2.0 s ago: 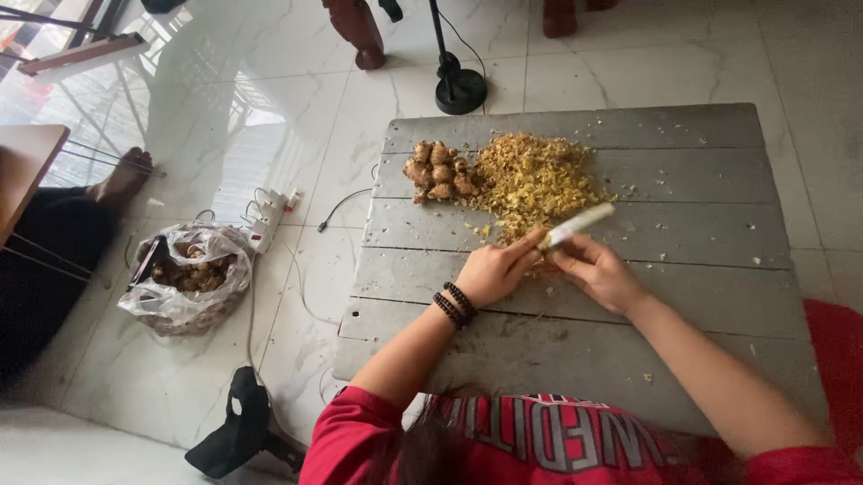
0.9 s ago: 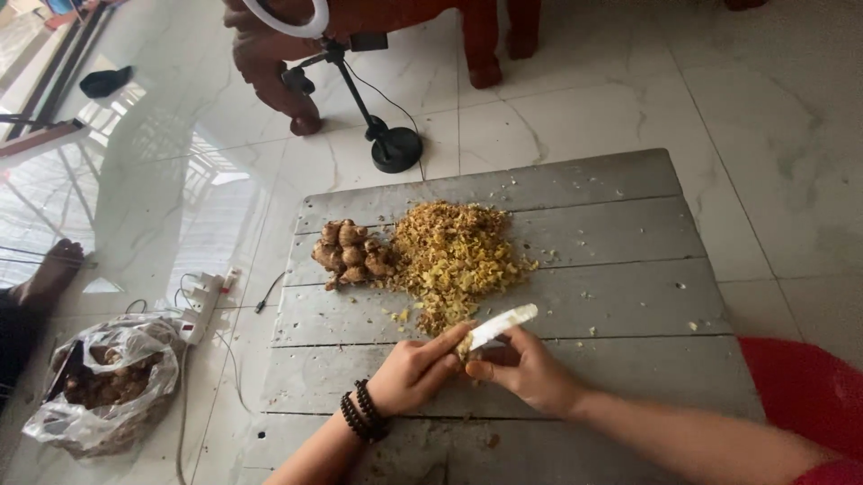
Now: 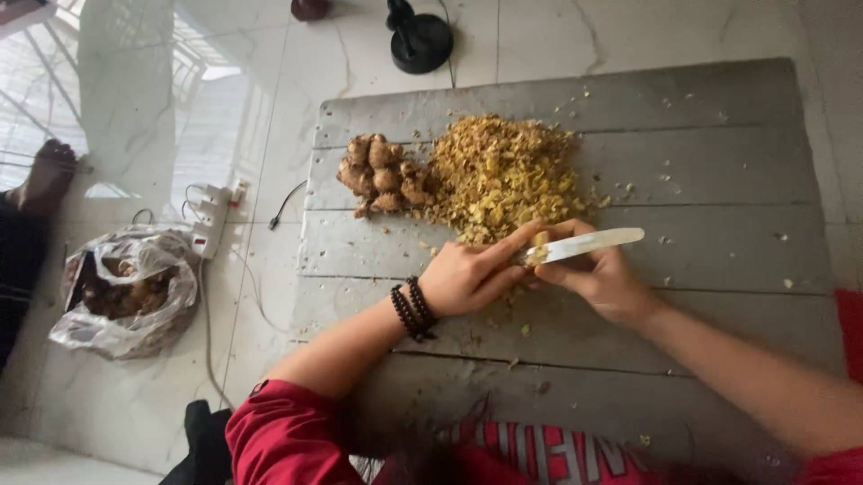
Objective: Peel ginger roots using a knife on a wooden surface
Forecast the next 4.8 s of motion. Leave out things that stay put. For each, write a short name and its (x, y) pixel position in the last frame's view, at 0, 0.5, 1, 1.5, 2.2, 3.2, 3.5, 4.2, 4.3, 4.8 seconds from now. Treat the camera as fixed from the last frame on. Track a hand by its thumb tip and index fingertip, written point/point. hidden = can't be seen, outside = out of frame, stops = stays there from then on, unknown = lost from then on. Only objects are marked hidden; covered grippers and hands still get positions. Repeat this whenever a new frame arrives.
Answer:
knife with shiny blade: (574, 245) (566, 239) (564, 242) (570, 256) (571, 261) (570, 251) (569, 243) (575, 275) (576, 277) (574, 263)
small piece of ginger: (541, 244) (540, 264) (539, 262) (539, 251) (539, 254) (538, 263) (540, 263) (548, 259) (549, 260) (542, 268)
left hand: (514, 271)/(531, 222) (507, 266)/(530, 231) (505, 267)/(528, 232) (512, 276)/(533, 228) (511, 275)/(533, 236) (512, 271)/(537, 239) (511, 268)/(534, 237) (522, 289)/(541, 239) (523, 292)/(543, 240) (522, 282)/(543, 239)
right hand: (541, 268)/(543, 237) (534, 275)/(533, 256) (546, 276)/(541, 247) (545, 277)/(543, 244) (539, 284)/(539, 252) (536, 284)/(546, 249) stops

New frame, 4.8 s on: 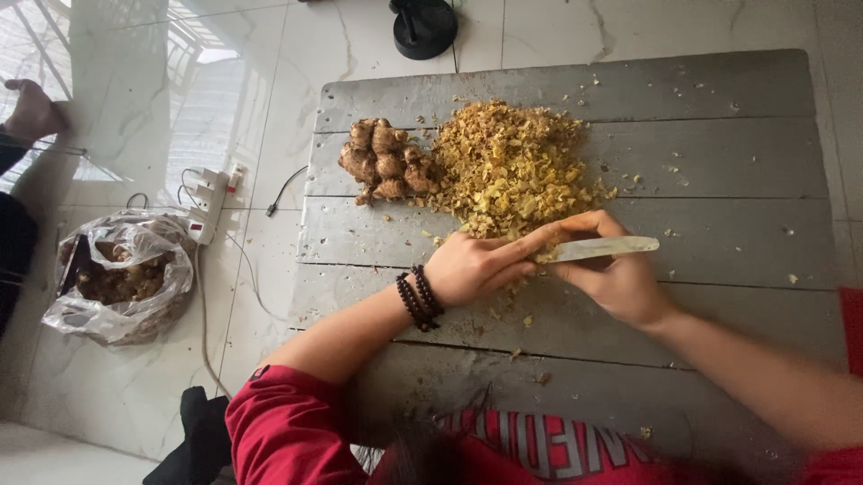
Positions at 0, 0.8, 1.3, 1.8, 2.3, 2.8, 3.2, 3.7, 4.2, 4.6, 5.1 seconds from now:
knife with shiny blade: (587, 248) (582, 230) (585, 237) (581, 229) (577, 215) (587, 244) (584, 231) (588, 254) (588, 263) (590, 258) (585, 236)
small piece of ginger: (552, 253) (560, 251) (550, 244) (553, 249) (552, 243) (558, 235) (553, 250) (554, 241) (553, 246) (553, 247) (553, 257)
left hand: (532, 267)/(555, 223) (526, 254)/(547, 219) (526, 257)/(549, 218) (523, 255)/(543, 217) (519, 247)/(538, 212) (527, 260)/(545, 207) (524, 256)/(548, 220) (530, 270)/(551, 221) (528, 275)/(548, 221) (526, 274)/(549, 226) (526, 261)/(549, 226)
right hand: (547, 269)/(562, 231) (543, 267)/(553, 223) (545, 267)/(553, 223) (544, 266)/(551, 226) (553, 263)/(548, 229) (559, 254)/(552, 216) (552, 266)/(546, 236) (547, 272)/(546, 235) (547, 276)/(548, 231) (543, 281)/(542, 236) (549, 275)/(543, 237)

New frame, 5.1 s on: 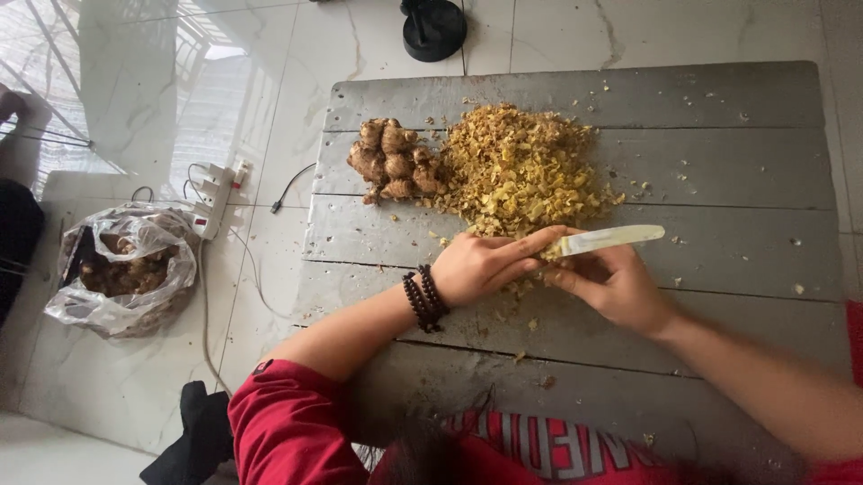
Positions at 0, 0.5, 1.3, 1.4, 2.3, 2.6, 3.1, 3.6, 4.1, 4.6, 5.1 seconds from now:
knife with shiny blade: (593, 240) (595, 243) (568, 202) (578, 218) (597, 259) (596, 252) (597, 257) (597, 249) (596, 252) (593, 268) (593, 260)
left hand: (533, 264)/(558, 229) (533, 264)/(560, 230) (514, 237)/(534, 196) (520, 245)/(538, 199) (534, 275)/(559, 230) (531, 271)/(559, 234) (533, 271)/(558, 229) (532, 266)/(557, 228) (533, 266)/(560, 230) (530, 275)/(555, 232) (529, 280)/(553, 228)
right hand: (556, 278)/(550, 240) (552, 282)/(546, 243) (565, 264)/(546, 240) (564, 264)/(546, 240) (598, 254)/(568, 233) (593, 250)/(560, 236) (593, 250)/(562, 236) (577, 261)/(547, 238) (568, 259)/(541, 245) (573, 270)/(546, 249) (578, 266)/(551, 253)

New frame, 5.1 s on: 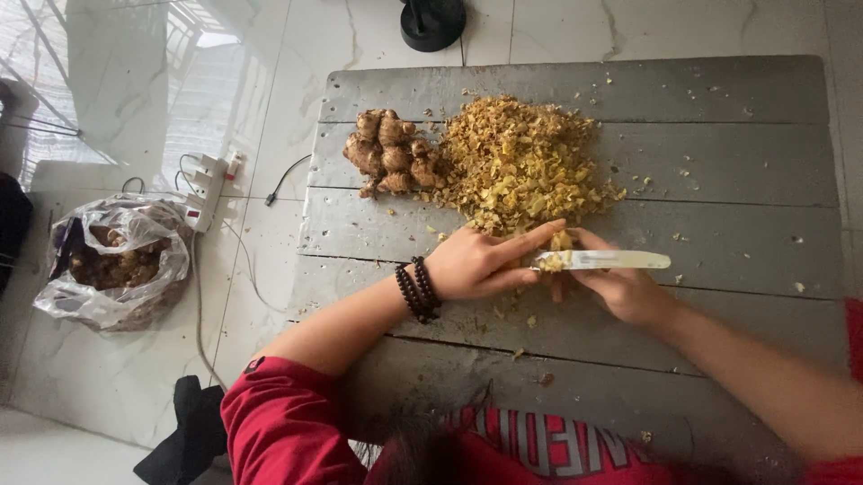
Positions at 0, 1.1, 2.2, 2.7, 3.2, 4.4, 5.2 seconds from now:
knife with shiny blade: (596, 259) (597, 241) (598, 264) (599, 260) (598, 246) (601, 275) (596, 278)
small piece of ginger: (561, 244) (563, 251) (561, 248) (561, 249) (559, 267) (563, 255) (561, 256)
right hand: (580, 264)/(552, 251) (583, 249)/(549, 250) (586, 264)/(566, 244) (584, 256)/(547, 242) (574, 260)/(544, 240) (597, 262)/(557, 240) (565, 294)/(548, 242)

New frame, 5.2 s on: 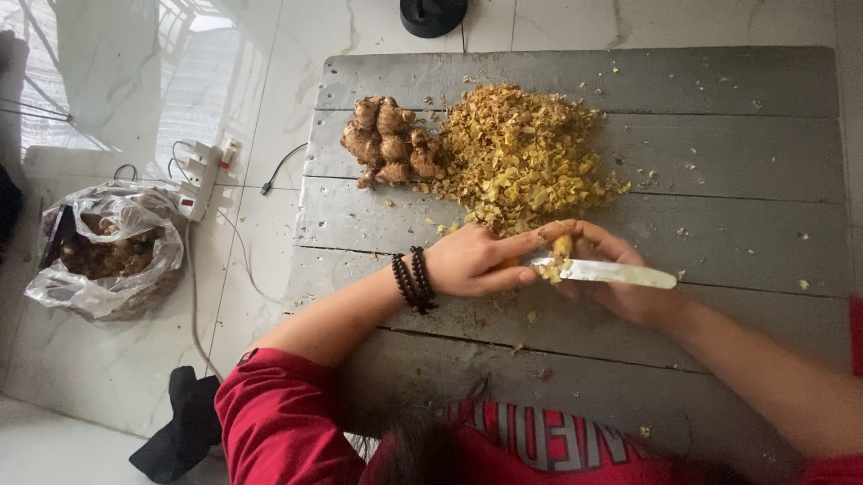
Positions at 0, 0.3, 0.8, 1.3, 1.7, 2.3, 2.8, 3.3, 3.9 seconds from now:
knife with shiny blade: (599, 271) (603, 267) (601, 282) (597, 280) (606, 278) (596, 260) (597, 239) (593, 257) (591, 251)
small piece of ginger: (562, 248) (564, 248) (563, 248) (564, 248) (569, 251) (583, 233) (565, 242) (559, 245) (560, 248)
left hand: (527, 274)/(558, 227) (528, 269)/(553, 236) (529, 278)/(552, 231) (530, 279)/(560, 227) (540, 287)/(565, 232) (538, 277)/(554, 234) (537, 273)/(551, 226) (533, 281)/(545, 231) (531, 279)/(547, 231)
right hand: (566, 286)/(549, 233) (582, 243)/(548, 244) (584, 242)/(558, 237) (586, 243)/(569, 244) (593, 239)/(578, 236) (593, 250)/(587, 224) (582, 250)/(578, 229) (557, 258)/(557, 238) (560, 263)/(554, 238)

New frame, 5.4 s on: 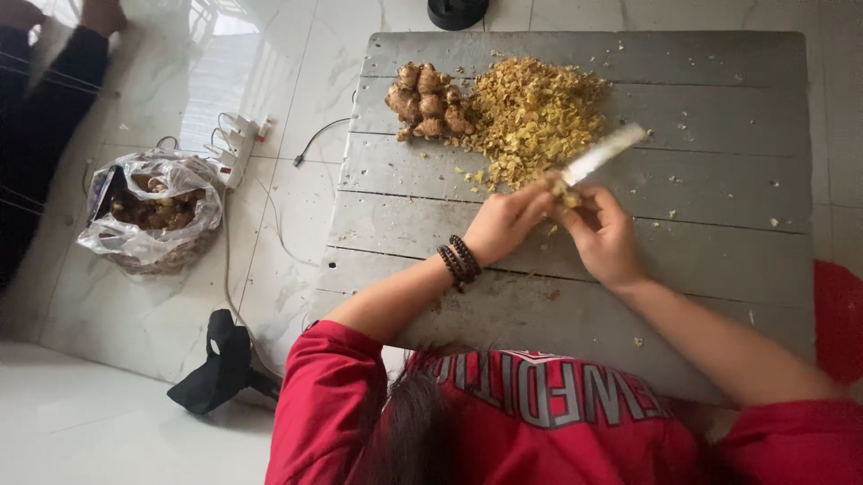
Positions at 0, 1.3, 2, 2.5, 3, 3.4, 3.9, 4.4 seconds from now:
knife with shiny blade: (591, 160) (594, 168) (590, 169) (598, 178) (605, 188) (606, 173) (588, 160) (605, 193)
left hand: (546, 201)/(554, 180) (546, 213)/(558, 182) (549, 209)/(559, 180) (551, 215)/(558, 188) (552, 221)/(560, 177) (556, 217)/(563, 180) (547, 203)/(556, 172) (556, 224)/(569, 187)
right hand: (557, 209)/(563, 197) (568, 208)/(567, 192) (562, 207)/(569, 189) (565, 209)/(563, 188) (572, 212)/(572, 187) (567, 203)/(574, 194) (557, 207)/(571, 190) (563, 209)/(579, 210)

